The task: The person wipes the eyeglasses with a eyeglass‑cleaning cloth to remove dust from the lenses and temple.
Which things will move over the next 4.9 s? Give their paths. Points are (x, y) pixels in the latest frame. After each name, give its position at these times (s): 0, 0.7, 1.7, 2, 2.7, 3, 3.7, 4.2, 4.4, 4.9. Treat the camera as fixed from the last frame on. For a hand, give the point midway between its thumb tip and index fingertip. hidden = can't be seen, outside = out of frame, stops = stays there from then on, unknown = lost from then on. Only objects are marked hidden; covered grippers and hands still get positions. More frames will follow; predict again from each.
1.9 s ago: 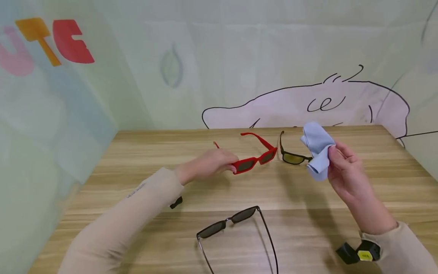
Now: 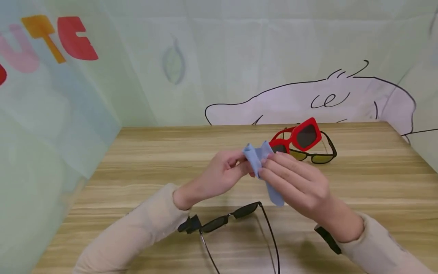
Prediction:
red sunglasses: (288, 142) (283, 144) (280, 149) (278, 148) (279, 146) (280, 147) (279, 144) (273, 148) (274, 146) (271, 143)
light blue cleaning cloth: (262, 163) (256, 164) (253, 170) (259, 163) (257, 161) (251, 166) (255, 167) (262, 156) (285, 151) (280, 153)
left hand: (250, 166) (245, 166) (239, 170) (242, 168) (242, 166) (242, 163) (244, 164) (238, 167) (233, 164) (231, 162)
right hand: (254, 172) (249, 173) (246, 179) (251, 165) (251, 164) (247, 171) (250, 172) (257, 163) (283, 151) (276, 158)

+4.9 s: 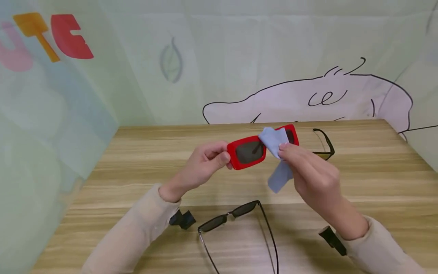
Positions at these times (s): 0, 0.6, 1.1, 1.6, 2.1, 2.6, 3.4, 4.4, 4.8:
red sunglasses: (268, 141) (268, 149) (265, 149) (266, 147) (261, 144) (262, 141) (266, 142) (266, 146) (277, 146)
light blue cleaning cloth: (277, 151) (276, 155) (272, 152) (276, 152) (282, 149) (270, 149) (269, 151) (273, 140) (289, 141)
left hand: (228, 160) (226, 167) (221, 167) (224, 166) (220, 163) (220, 158) (224, 158) (223, 163) (237, 165)
right hand: (274, 156) (272, 160) (270, 155) (271, 150) (272, 146) (269, 154) (267, 149) (267, 153) (286, 146)

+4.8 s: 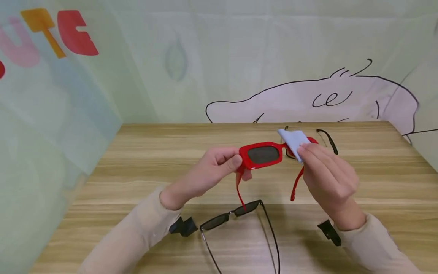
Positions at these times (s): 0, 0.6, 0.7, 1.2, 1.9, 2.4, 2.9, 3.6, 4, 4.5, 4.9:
red sunglasses: (283, 147) (267, 165) (261, 176) (242, 196) (239, 206) (245, 212) (246, 211) (247, 197) (252, 203) (249, 198) (250, 199)
light blue cleaning cloth: (295, 142) (279, 175) (275, 185) (267, 169) (243, 181) (244, 191) (244, 189) (251, 181) (243, 183) (251, 185) (243, 181)
left hand: (242, 165) (244, 168) (238, 162) (218, 142) (228, 138) (230, 149) (229, 151) (231, 142) (239, 146) (232, 143) (231, 145)
right hand: (291, 147) (270, 166) (265, 175) (264, 164) (234, 191) (234, 202) (235, 201) (242, 188) (235, 185) (244, 190) (234, 185)

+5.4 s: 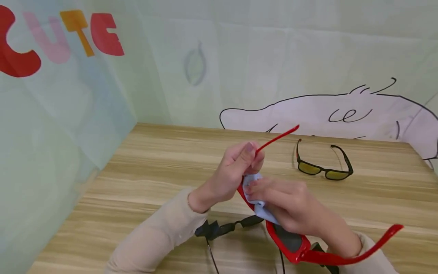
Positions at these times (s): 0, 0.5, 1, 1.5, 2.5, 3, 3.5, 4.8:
red sunglasses: (262, 215) (251, 199) (244, 199) (247, 199) (249, 195) (249, 193) (251, 184) (252, 191)
light blue cleaning cloth: (257, 196) (260, 206) (263, 216) (263, 214) (267, 209) (284, 212) (300, 163) (313, 177)
left hand: (248, 159) (226, 145) (224, 145) (231, 151) (223, 144) (220, 144) (221, 141) (227, 145)

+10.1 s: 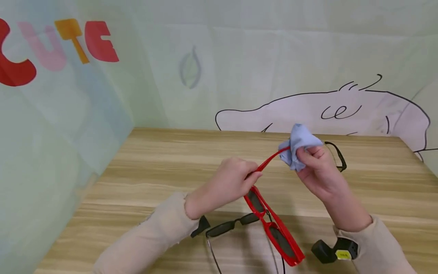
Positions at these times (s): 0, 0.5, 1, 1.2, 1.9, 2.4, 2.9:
red sunglasses: (264, 220) (265, 206) (253, 187) (259, 182) (296, 189) (308, 195) (306, 202)
light blue cleaning cloth: (298, 147) (271, 188) (308, 178) (308, 180) (350, 180) (344, 223) (345, 221)
left hand: (250, 178) (240, 165) (225, 153) (227, 151) (260, 176) (272, 202) (269, 216)
right hand: (284, 147) (261, 188) (283, 179) (286, 178) (322, 180) (330, 211) (329, 217)

